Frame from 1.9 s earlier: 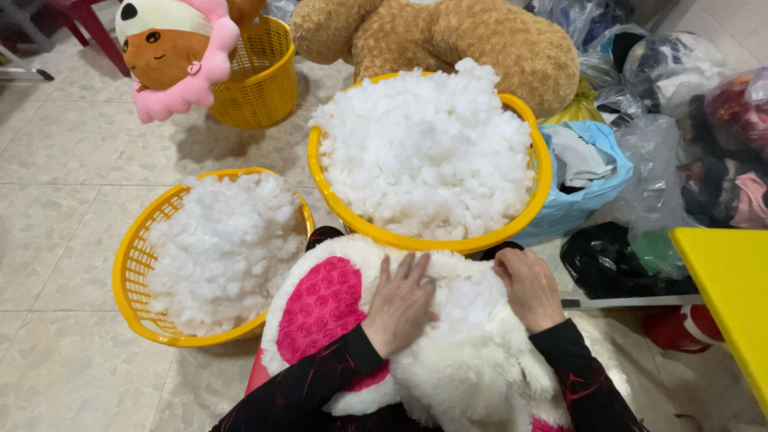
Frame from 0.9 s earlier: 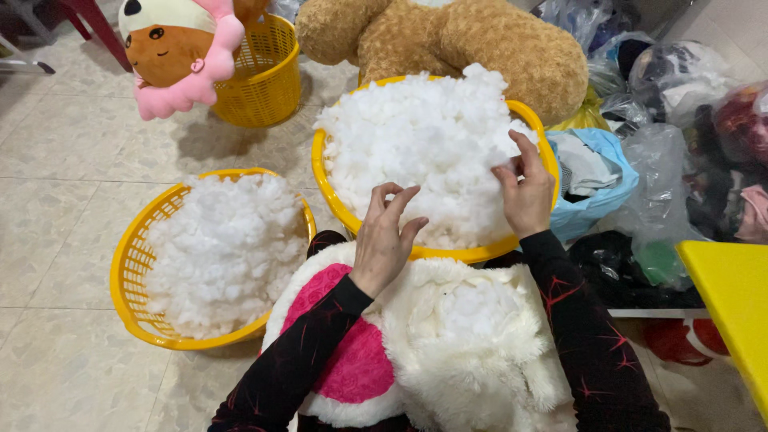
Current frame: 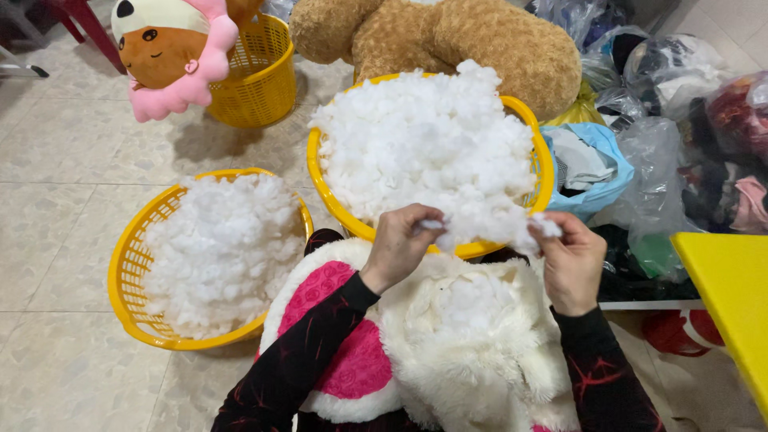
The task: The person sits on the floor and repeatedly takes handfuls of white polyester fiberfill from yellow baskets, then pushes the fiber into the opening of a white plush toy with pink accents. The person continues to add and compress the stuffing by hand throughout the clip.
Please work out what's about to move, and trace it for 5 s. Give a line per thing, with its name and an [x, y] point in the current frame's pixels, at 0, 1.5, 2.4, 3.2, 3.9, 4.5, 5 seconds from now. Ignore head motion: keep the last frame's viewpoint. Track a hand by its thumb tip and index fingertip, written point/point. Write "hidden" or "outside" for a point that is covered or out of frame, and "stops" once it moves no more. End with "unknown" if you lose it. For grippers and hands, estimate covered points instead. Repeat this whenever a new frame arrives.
handful of white fiberfill: [486, 228] [482, 214] [477, 297] hidden hidden hidden hidden
handful of white fiberfill: hidden hidden hidden hidden hidden [499, 205] [482, 199]
left hand: [439, 230]/[441, 218] [460, 224]/[448, 188] [441, 299]/[443, 295] [429, 348]/[419, 348] [431, 378]/[428, 354] [453, 315]/[450, 293] [464, 227]/[454, 189]
right hand: [534, 227]/[535, 218] [505, 224]/[498, 207] [520, 286]/[512, 267] [479, 375]/[516, 363] [486, 384]/[512, 351] [501, 211]/[502, 204] [512, 196]/[511, 178]

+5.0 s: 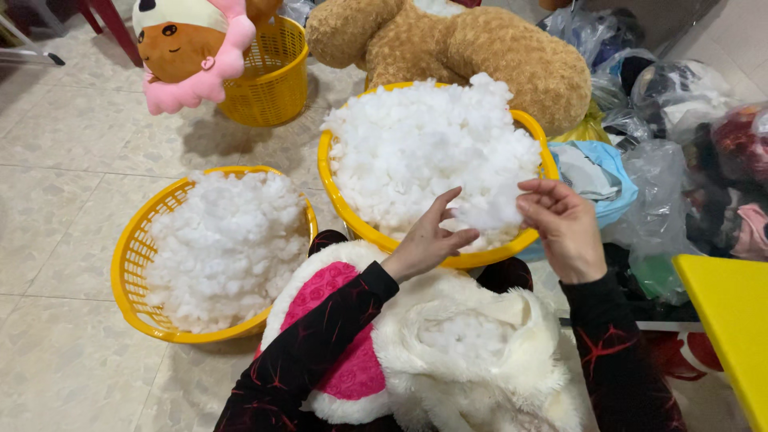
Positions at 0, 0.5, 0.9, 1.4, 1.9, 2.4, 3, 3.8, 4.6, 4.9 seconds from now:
handful of white fiberfill: [492, 206] [481, 314] hidden hidden hidden hidden hidden hidden hidden hidden
handful of white fiberfill: hidden hidden hidden hidden [509, 187] [480, 179] [498, 298] [476, 324] hidden hidden
left hand: [472, 233]/[464, 195] [458, 353]/[474, 328] [447, 353]/[430, 325] [453, 362]/[445, 339] [457, 289]/[457, 268] [460, 208]/[437, 160] [462, 297]/[468, 290] [459, 330]/[458, 323] [469, 329]/[478, 313] [443, 261]/[449, 239]
right hand: [522, 205]/[522, 187] [492, 331]/[492, 308] [493, 346]/[491, 324] [497, 201]/[501, 189] [496, 203]/[504, 186] [498, 190]/[499, 151] [536, 291]/[544, 274] [494, 337]/[483, 319] [496, 231]/[500, 197] [505, 202]/[495, 190]

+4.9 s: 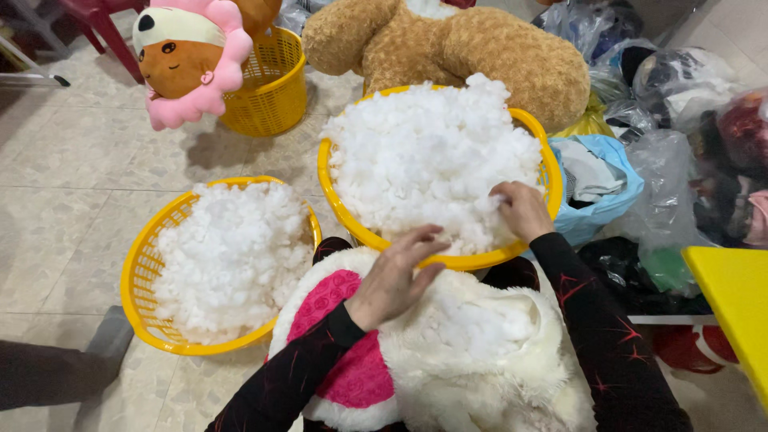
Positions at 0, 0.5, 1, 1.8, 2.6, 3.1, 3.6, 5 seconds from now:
white plush toy with pink ears: [430, 346] [430, 346] [430, 346] [438, 351] [439, 360] [442, 363] [442, 357] [428, 353]
handful of white fiberfill: [490, 206] [481, 208] [479, 303] [484, 316] [487, 325] [502, 321] hidden hidden
left hand: [441, 267]/[446, 245] [457, 221]/[433, 166] [443, 291]/[456, 276] [457, 339]/[452, 280] [453, 347]/[463, 303] [488, 316]/[485, 310] [484, 359]/[459, 329] [402, 319]/[396, 315]
right hand: [504, 204]/[494, 193] [494, 216]/[491, 194] [523, 302]/[520, 295] [524, 342]/[525, 316] [523, 336]/[520, 302] [521, 331]/[518, 305] [486, 372]/[501, 328] [476, 298]/[485, 295]

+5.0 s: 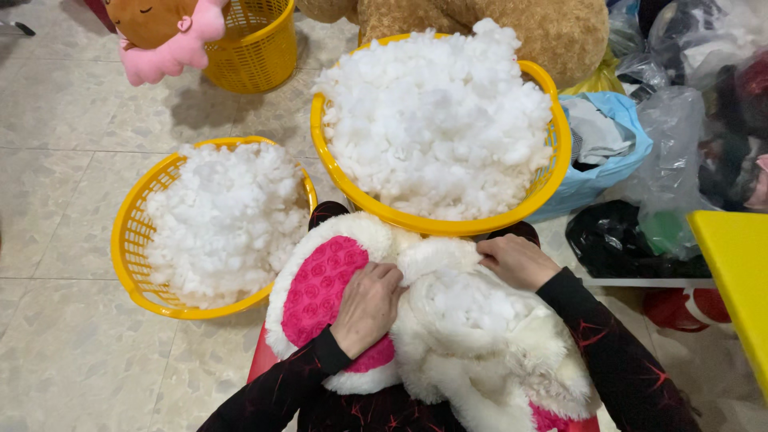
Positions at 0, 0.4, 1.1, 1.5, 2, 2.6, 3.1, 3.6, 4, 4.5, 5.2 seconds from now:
white plush toy with pink ears: [430, 318] [428, 319] [421, 322] [411, 323] [416, 320] [421, 326] [414, 325] stops
handful of white fiberfill: hidden hidden hidden hidden hidden hidden [456, 163] [460, 278] [449, 286] [438, 296] hidden
left hand: [403, 284]/[397, 280] [352, 221]/[353, 216] [296, 368]/[321, 360] [390, 331]/[419, 315] [413, 366]/[413, 346] [434, 274]/[428, 269] [420, 189]/[411, 165] [441, 275]/[447, 267] [420, 303]/[430, 266] [403, 319]/[404, 315] [413, 258]/[422, 239]
right hand: [479, 262]/[488, 259] [493, 260]/[498, 268] [496, 260]/[494, 257] [453, 370]/[451, 323] [489, 383]/[499, 351] [437, 198]/[444, 167] [474, 155]/[474, 159] [478, 281]/[478, 278] [466, 301]/[468, 270] [489, 333]/[458, 306] [471, 164]/[473, 155]

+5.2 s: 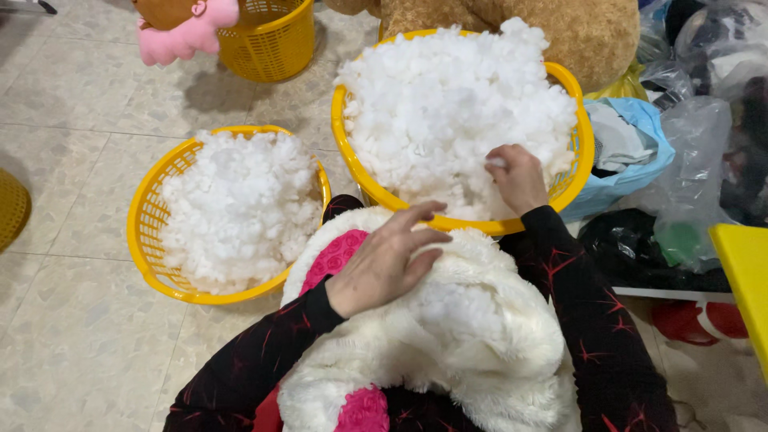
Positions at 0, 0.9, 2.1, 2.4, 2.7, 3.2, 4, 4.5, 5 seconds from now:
handful of white fiberfill: [490, 166] [487, 152] [476, 301] [458, 296] [456, 300] hidden hidden hidden hidden
left hand: [432, 258]/[443, 239] [496, 145]/[494, 141] [441, 316]/[454, 278] [441, 324]/[450, 258] [424, 313]/[424, 311] [429, 359]/[461, 303] [422, 362]/[417, 342] [428, 287]/[449, 264] [449, 287]/[465, 260]
right hand: [488, 166]/[491, 157] [476, 193]/[488, 165] [510, 320]/[502, 273] [453, 342]/[478, 276] [486, 311]/[480, 301] [469, 353]/[490, 295] [496, 404]/[505, 368] [494, 320]/[497, 308] [492, 197]/[490, 187]

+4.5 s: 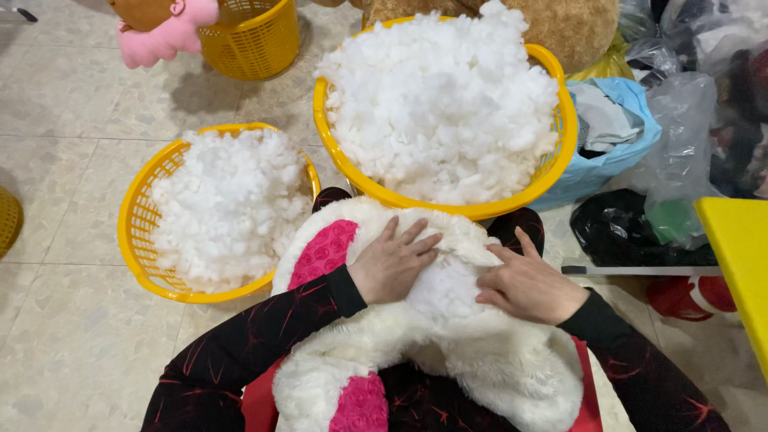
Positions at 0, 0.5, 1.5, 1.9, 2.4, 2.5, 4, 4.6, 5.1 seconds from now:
handful of white fiberfill: hidden hidden [484, 230] [495, 249] [468, 282] [469, 279] hidden hidden hidden
handful of white fiberfill: hidden hidden hidden hidden hidden hidden hidden [478, 128] [477, 242]
left hand: [414, 272]/[434, 248] [431, 271]/[447, 243] [472, 240]/[477, 218] [428, 244]/[438, 227] [461, 279]/[469, 270] [453, 275]/[461, 266] [448, 339]/[478, 288] [448, 187]/[435, 139] [466, 264]/[468, 231]
right hand: [480, 302]/[484, 290] [479, 179]/[476, 170] [482, 248]/[495, 202] [495, 265]/[515, 224] [488, 286]/[482, 273] [495, 287]/[488, 273] [498, 142]/[522, 97] [502, 127]/[502, 126] [486, 250]/[481, 221]

